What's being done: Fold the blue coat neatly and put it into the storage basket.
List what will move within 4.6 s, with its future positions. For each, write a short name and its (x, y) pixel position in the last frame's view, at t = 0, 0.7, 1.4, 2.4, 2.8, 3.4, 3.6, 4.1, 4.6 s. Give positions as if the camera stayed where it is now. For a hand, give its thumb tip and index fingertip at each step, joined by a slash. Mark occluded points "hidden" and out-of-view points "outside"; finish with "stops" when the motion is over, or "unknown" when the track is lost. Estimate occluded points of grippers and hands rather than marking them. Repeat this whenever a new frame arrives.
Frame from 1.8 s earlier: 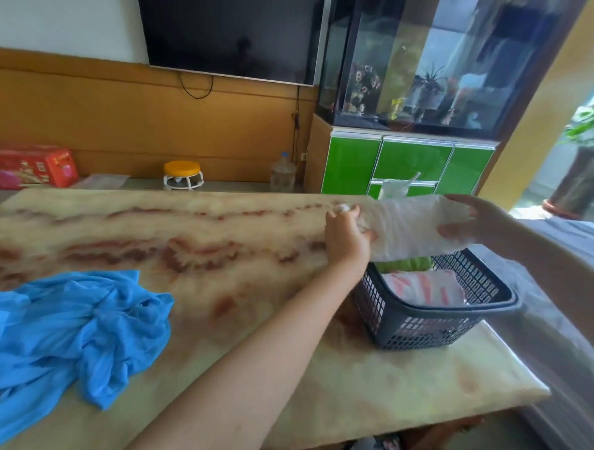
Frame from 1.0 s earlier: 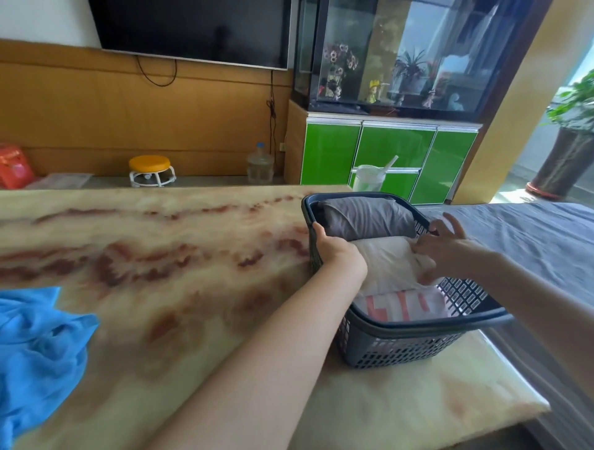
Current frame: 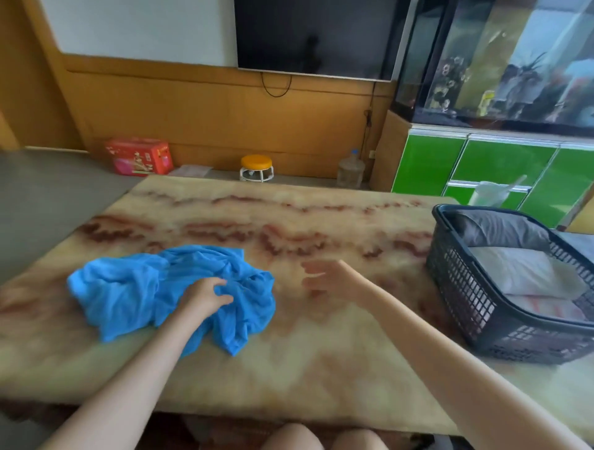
blue hooded coat: (175, 289) (245, 299) (269, 305) (292, 301) (293, 301) (292, 329) (295, 331) (283, 331) (282, 334)
left hand: (233, 299)/(225, 283) (268, 308)/(272, 296) (254, 273)/(251, 261) (290, 306)/(281, 280) (266, 332)/(273, 322) (252, 382)/(257, 362) (279, 362)/(277, 333) (222, 355)/(219, 333) (241, 315)/(241, 304)
right hand: (304, 286)/(304, 267) (375, 292)/(365, 286) (245, 345)/(241, 323) (322, 320)/(321, 307) (327, 352)/(329, 336) (356, 351)/(361, 333) (346, 364)/(350, 352) (331, 390)/(333, 401) (346, 310)/(346, 297)

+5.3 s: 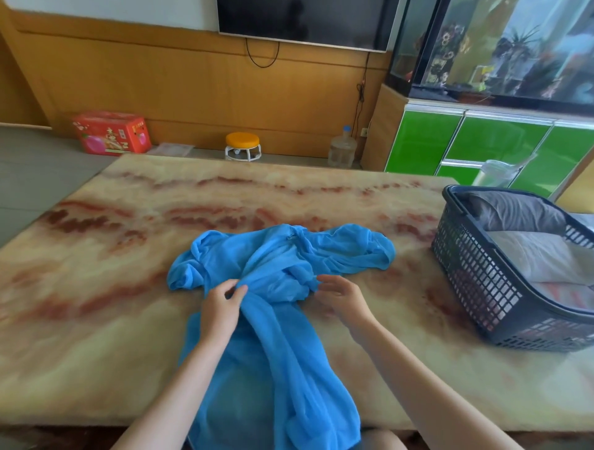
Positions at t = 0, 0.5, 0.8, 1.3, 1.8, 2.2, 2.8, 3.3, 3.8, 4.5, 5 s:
blue hooded coat: (272, 325) (268, 321) (282, 319) (272, 316) (272, 310) (277, 310) (299, 310) (305, 291) (288, 284) (317, 288) (320, 309)
left hand: (246, 286)/(248, 288) (248, 290)/(238, 270) (262, 286)/(255, 270) (339, 344)/(333, 316) (318, 316)/(318, 314) (326, 327)/(330, 318) (313, 259)/(317, 247) (299, 215)/(296, 212) (264, 233)/(257, 221) (305, 273)/(299, 254) (340, 370)/(332, 344)
right hand: (315, 297)/(316, 281) (351, 260)/(352, 262) (413, 232)/(419, 230) (362, 340)/(364, 323) (423, 321)/(417, 308) (465, 338)/(456, 331) (375, 254)/(394, 274) (349, 202)/(350, 196) (350, 266)/(369, 263) (374, 295)/(381, 284) (377, 385)/(369, 354)

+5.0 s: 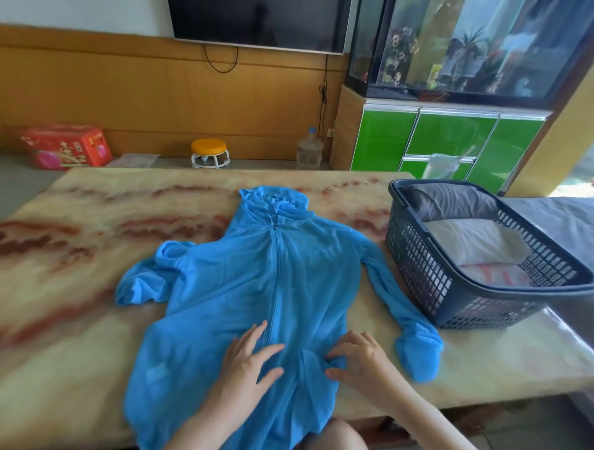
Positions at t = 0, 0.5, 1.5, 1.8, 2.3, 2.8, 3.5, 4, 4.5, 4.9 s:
blue hooded coat: (269, 311) (296, 346) (282, 344) (268, 331) (268, 318) (278, 332) (288, 361) (283, 371) (282, 379) (285, 366)
left hand: (286, 368)/(285, 344) (282, 418)/(277, 365) (180, 404)/(179, 400) (158, 376)/(162, 375) (170, 384)/(166, 401) (163, 421)/(169, 431) outside outside/(173, 441) outside (207, 425)/(214, 423)
right hand: (323, 379)/(322, 350) (403, 379)/(408, 381) (286, 349)/(303, 326) (277, 310)/(287, 302) (266, 301)/(282, 286) (384, 391)/(397, 371) (434, 390)/(442, 381) (348, 413)/(351, 402) outside (301, 416)/(299, 414)

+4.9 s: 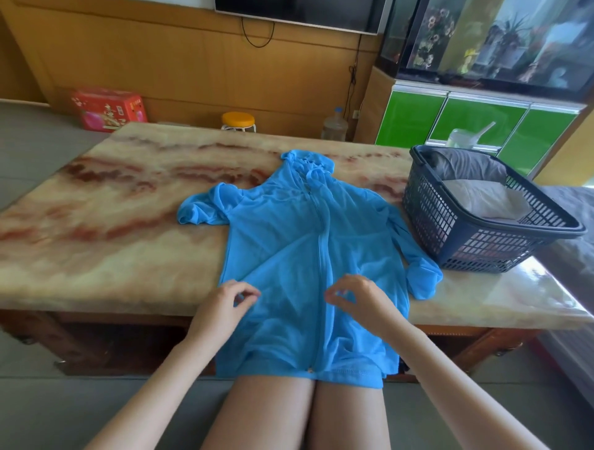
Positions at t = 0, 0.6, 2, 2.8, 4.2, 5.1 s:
blue hooded coat: (316, 264) (308, 257) (280, 241) (281, 246) (280, 243) (256, 223)
left hand: (255, 299)/(261, 297) (238, 225)/(224, 209) (214, 214)/(212, 219) (197, 242)/(184, 242) (195, 215)/(195, 203) (120, 177)/(93, 171)
right hand: (326, 298)/(324, 298) (255, 205)/(254, 183) (220, 227)/(219, 222) (355, 240)/(382, 237) (268, 218)/(268, 207) (182, 155)/(182, 147)

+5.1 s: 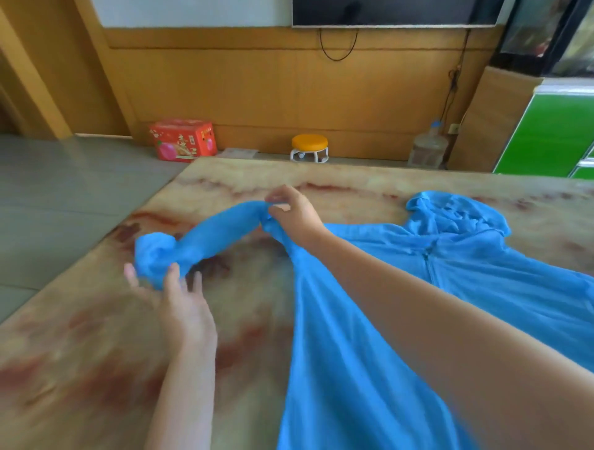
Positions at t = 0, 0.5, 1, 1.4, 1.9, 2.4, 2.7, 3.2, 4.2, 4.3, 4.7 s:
blue hooded coat: (408, 357) (422, 348) (437, 350) (432, 337) (431, 328) (476, 385) (477, 418) (475, 432) (490, 442) (480, 435) (454, 403)
left hand: (177, 267)/(137, 257) (316, 293)/(319, 261) (310, 292)/(304, 275) (453, 317)/(427, 273) (456, 318)/(443, 280) (414, 275)/(419, 265) (386, 284)/(392, 274) (505, 432)/(496, 368) (492, 331)/(467, 323) (496, 346)/(465, 317) (511, 353)/(501, 331)
right hand: (270, 216)/(269, 203) (332, 238)/(327, 218) (440, 239)/(431, 229) (463, 208)/(479, 196) (455, 196)/(458, 195) (517, 280)/(512, 265) outside/(494, 445) outside outside/(573, 306) outside outside/(590, 311)

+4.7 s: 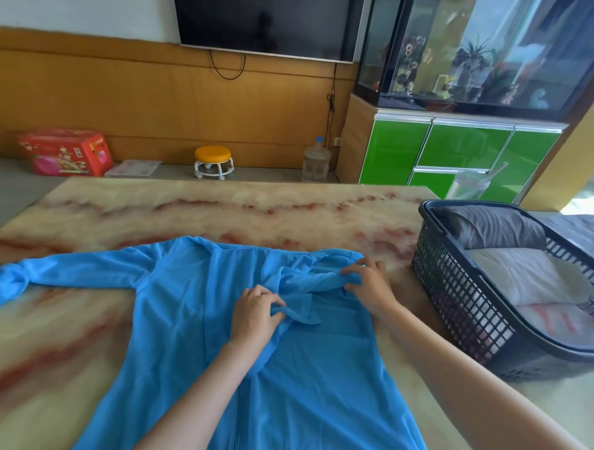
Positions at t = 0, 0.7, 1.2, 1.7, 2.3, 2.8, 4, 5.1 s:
blue hooded coat: (255, 348) (253, 340) (252, 333) (256, 323) (259, 320) (259, 323) (247, 323) (256, 319)
left hand: (286, 308)/(284, 295) (203, 257)/(193, 254) (248, 274)/(250, 255) (248, 249)/(248, 253) (250, 247)/(247, 256) (280, 262)/(275, 253) (181, 246)/(182, 250) (222, 281)/(206, 256)
right hand: (347, 285)/(342, 275) (354, 251)/(350, 258) (347, 253)/(346, 255) (349, 230)/(345, 229) (363, 294)/(363, 294) (340, 289)/(341, 283) (263, 288)/(263, 286) (318, 286)/(321, 258)

